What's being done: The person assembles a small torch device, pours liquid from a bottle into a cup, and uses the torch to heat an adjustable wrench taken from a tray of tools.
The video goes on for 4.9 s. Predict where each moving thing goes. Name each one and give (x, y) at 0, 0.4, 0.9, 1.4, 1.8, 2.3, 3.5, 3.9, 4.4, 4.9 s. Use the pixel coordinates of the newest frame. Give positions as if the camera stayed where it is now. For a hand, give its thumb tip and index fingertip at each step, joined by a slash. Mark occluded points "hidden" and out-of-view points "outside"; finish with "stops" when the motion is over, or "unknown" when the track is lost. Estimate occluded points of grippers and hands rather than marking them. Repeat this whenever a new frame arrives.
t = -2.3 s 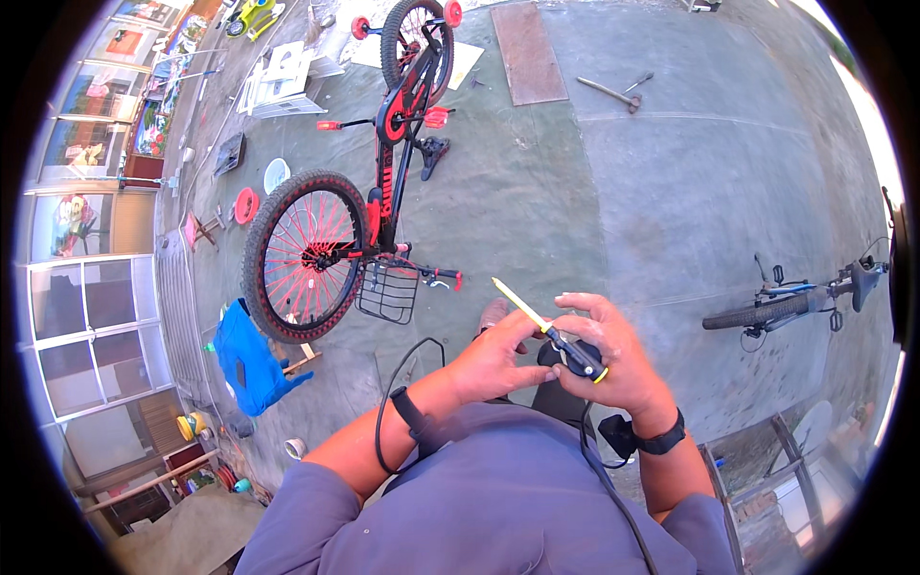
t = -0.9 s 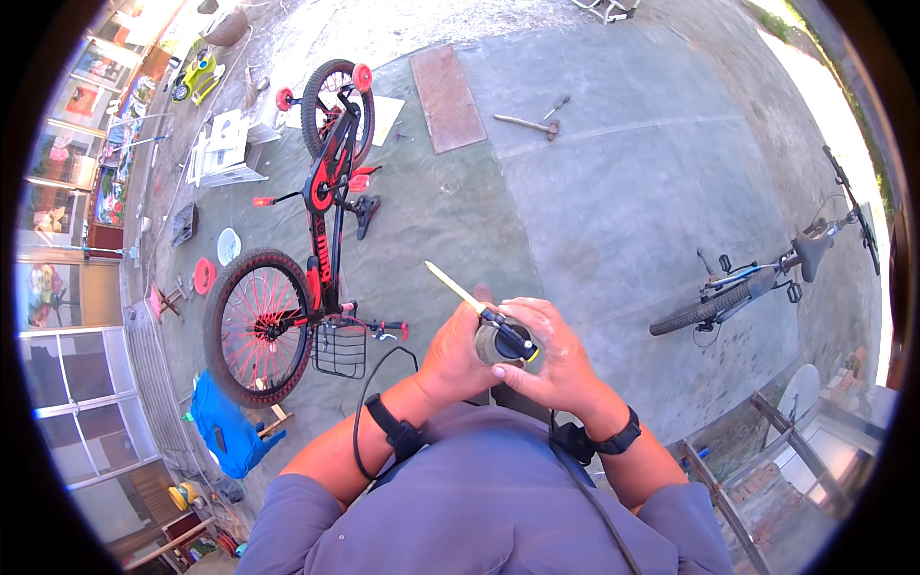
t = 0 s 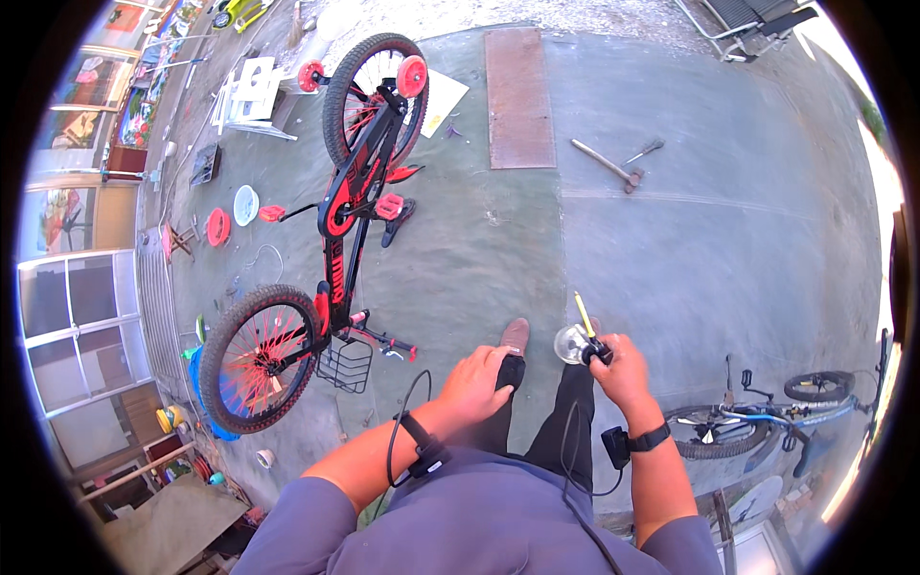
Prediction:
clear oil can with black pump and yellow nozzle: (584, 344) (623, 321) (632, 311) (625, 312) stops
left hand: (509, 389)/(506, 349) (514, 407)/(507, 383) (530, 392)/(523, 375) (528, 388)/(522, 370) (533, 380)/(528, 361) (518, 323)/(507, 306) (385, 6)/(373, 18) (405, 1)/(399, 16) (356, 6)/(354, 20) (294, 47)/(295, 61)
right hand: (594, 359)/(599, 347) (626, 334)/(632, 327) (635, 326)/(639, 318) (628, 329)/(634, 320) (641, 326)/(653, 314) (704, 291)/(713, 275) outside outside outside (296, 3)/(300, 6)

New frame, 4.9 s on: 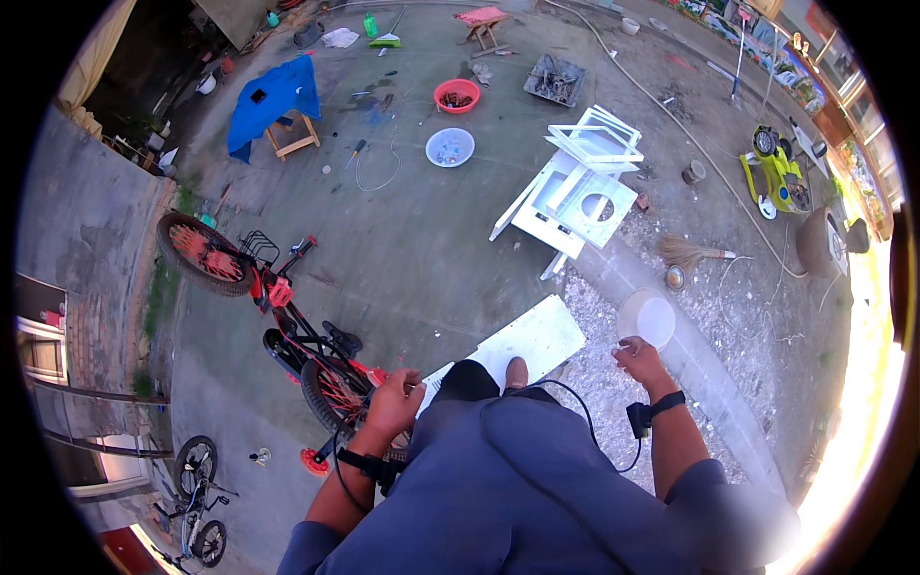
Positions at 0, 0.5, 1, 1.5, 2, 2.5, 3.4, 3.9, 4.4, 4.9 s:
left hand: (421, 388)/(413, 375) (399, 266)/(393, 261) (374, 172)/(370, 174) (406, 108)/(399, 112) (447, 50)/(443, 53) (476, 21)/(474, 24) (523, 3)/(524, 7) (545, 10)/(548, 13) (552, 48)/(555, 51) (549, 70)/(554, 76)
right hand: (613, 352)/(620, 345) (579, 253)/(587, 252) (538, 150)/(547, 156) (548, 115)/(555, 122) (571, 83)/(577, 93) (568, 64)/(572, 75) (553, 51)/(555, 63) (526, 52)/(527, 62) (525, 71)/(521, 79) (537, 95)/(533, 101)

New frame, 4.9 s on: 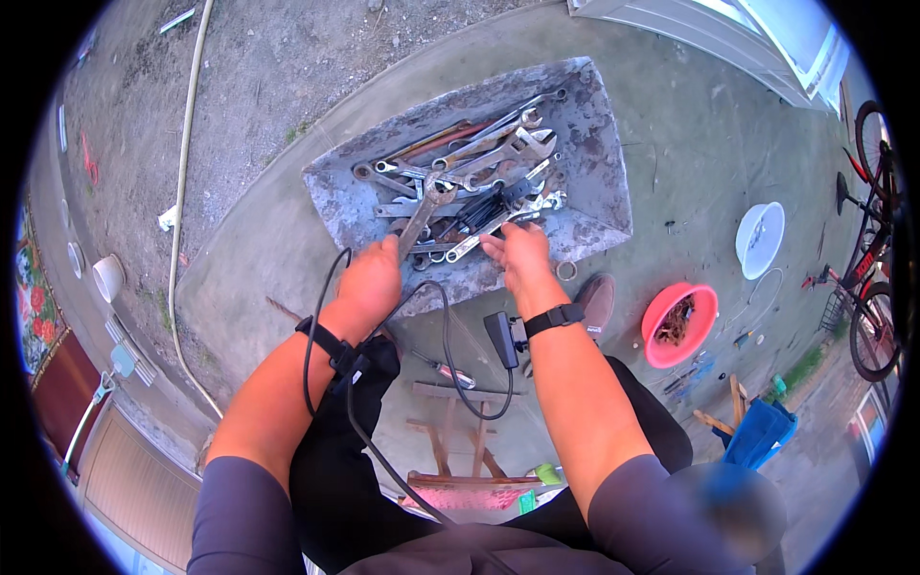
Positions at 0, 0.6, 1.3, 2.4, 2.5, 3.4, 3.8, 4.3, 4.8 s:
silver adjustable wrench: hidden hidden (652, 433) (615, 500) (617, 499) (617, 494) (626, 514) (630, 512) (623, 518)
large rusty open-end wrench: (417, 226) (421, 214) (473, 442) (514, 439) (513, 434) (510, 471) (459, 496) (550, 450) (475, 493)
left hand: (391, 274)/(388, 248) (407, 261)/(399, 249) (476, 459)/(468, 439) (501, 446)/(490, 430) (501, 442)/(486, 428) (505, 460)/(491, 456) (508, 470)/(493, 460) (518, 459)/(498, 457) (510, 462)/(501, 461)
right hand: (503, 224)/(509, 221) (508, 200)/(507, 198) (692, 415)/(648, 418) (643, 496)/(619, 477) (639, 496)/(619, 477) (642, 487)/(619, 478) (656, 506)/(634, 500) stops

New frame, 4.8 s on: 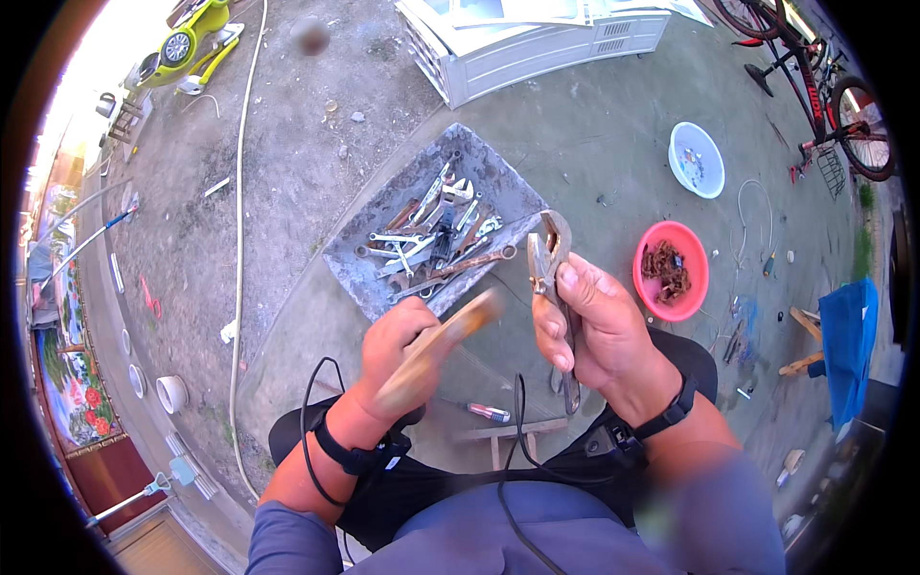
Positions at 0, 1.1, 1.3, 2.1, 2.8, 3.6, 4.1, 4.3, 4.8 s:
silver adjustable wrench: (558, 299) (550, 300) (550, 303) (546, 295) (562, 280) (590, 264) (598, 266) (592, 267) (534, 196)
large rusty open-end wrench: (427, 354) (464, 309) (423, 327) (444, 285) (424, 287) (422, 319) (422, 320) (418, 315) (437, 312)
left hand: (457, 329)/(446, 327) (459, 323)/(445, 328) (452, 329)/(437, 332) (452, 318)/(440, 320) (419, 334)/(423, 326) (439, 360)/(429, 349) (442, 365)/(424, 356) (427, 356)/(414, 345) (382, 253)/(372, 243)
right hand: (565, 260)/(537, 271) (556, 260)/(527, 275) (559, 264)/(527, 284) (546, 255)/(522, 280) (565, 269)/(536, 244) (602, 243)/(571, 224) (611, 247)/(577, 224) (600, 255)/(567, 232) (540, 198)/(515, 198)

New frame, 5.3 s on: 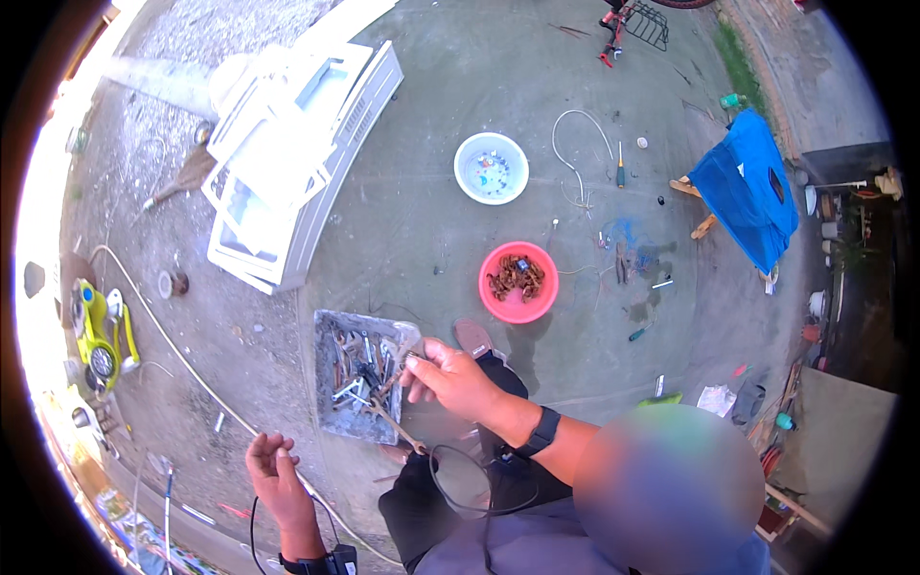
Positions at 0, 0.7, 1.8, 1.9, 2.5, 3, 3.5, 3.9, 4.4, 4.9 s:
silver adjustable wrench: (413, 365) (672, 227) (756, 138) (767, 130) (790, 51) (778, 10) outside outside outside outside
left hand: (279, 453)/(263, 434) (339, 183)/(338, 153) outside outside (751, 19)/(747, 19) (761, 5)/(756, 2) outside outside outside outside
right hand: (409, 361)/(400, 360) (669, 215)/(656, 220) (757, 131)/(747, 133) (767, 124)/(759, 126) (788, 47)/(785, 50) (779, 9)/(775, 9) outside outside outside outside

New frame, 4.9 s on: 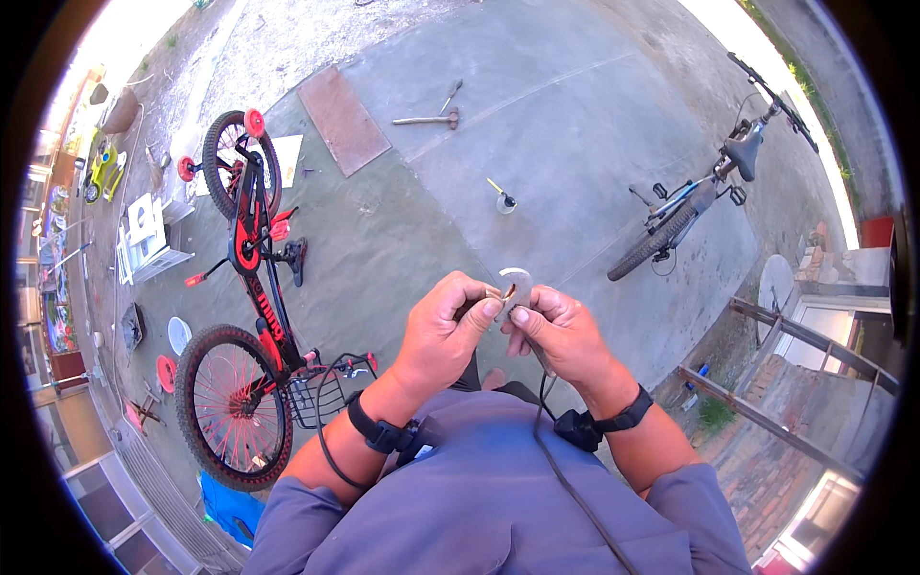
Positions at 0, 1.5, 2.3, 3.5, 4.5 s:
clear oil can with black pump and yellow nozzle: (506, 201) (512, 209) (411, 361) (233, 509) (127, 388)
silver adjustable wrench: (513, 299) (432, 268) (433, 475) outside (146, 472)
left hand: (498, 305)/(494, 301) (440, 269)/(445, 269) (441, 478)/(443, 467) outside/(269, 573) (144, 470)/(146, 468)
right hand: (515, 311)/(505, 311) (520, 211)/(524, 203) (414, 351)/(394, 344) (224, 505)/(217, 496) (115, 385)/(115, 380)

